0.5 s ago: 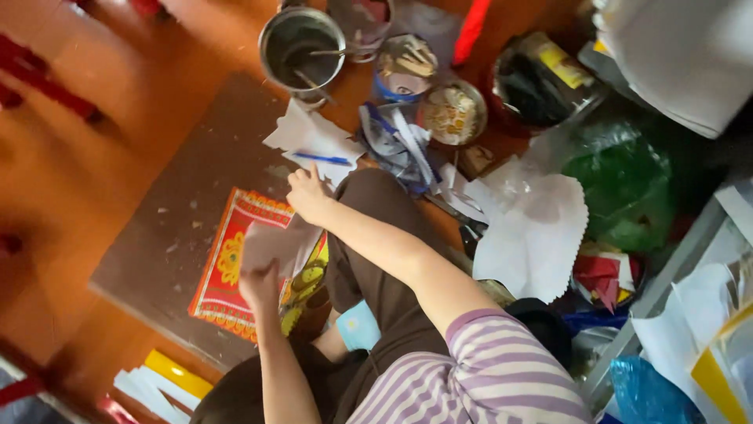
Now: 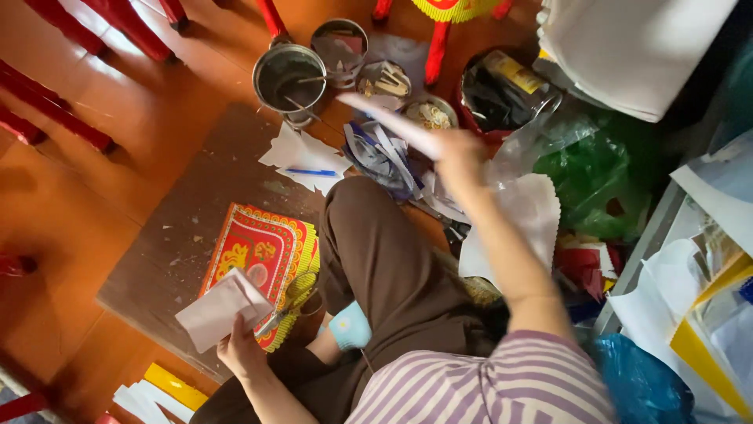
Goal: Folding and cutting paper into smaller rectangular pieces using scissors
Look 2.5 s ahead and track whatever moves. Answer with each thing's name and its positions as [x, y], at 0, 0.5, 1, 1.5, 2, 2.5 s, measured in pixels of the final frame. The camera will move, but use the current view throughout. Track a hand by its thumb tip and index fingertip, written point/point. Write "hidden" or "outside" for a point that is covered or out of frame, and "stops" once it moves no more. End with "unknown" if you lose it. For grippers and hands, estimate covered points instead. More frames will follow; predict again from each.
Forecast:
folded pale pink paper sheet: [224, 310] [228, 315] [260, 310] [229, 317] [247, 316] [253, 324]
long folded white paper: [391, 122] [493, 107] [470, 138] stops
small folded pale pink paper rectangle: hidden hidden hidden [246, 229] [231, 220] [231, 220]
left hand: [236, 316]/[227, 312] [241, 320]/[238, 320] [270, 317]/[267, 316] [248, 321]/[247, 319] [237, 342]/[229, 336] [234, 342]/[234, 338]
right hand: [444, 150]/[431, 138] [525, 125]/[526, 119] [289, 264]/[276, 252] [276, 253]/[279, 236] [259, 308]/[250, 305] [258, 303]/[267, 308]

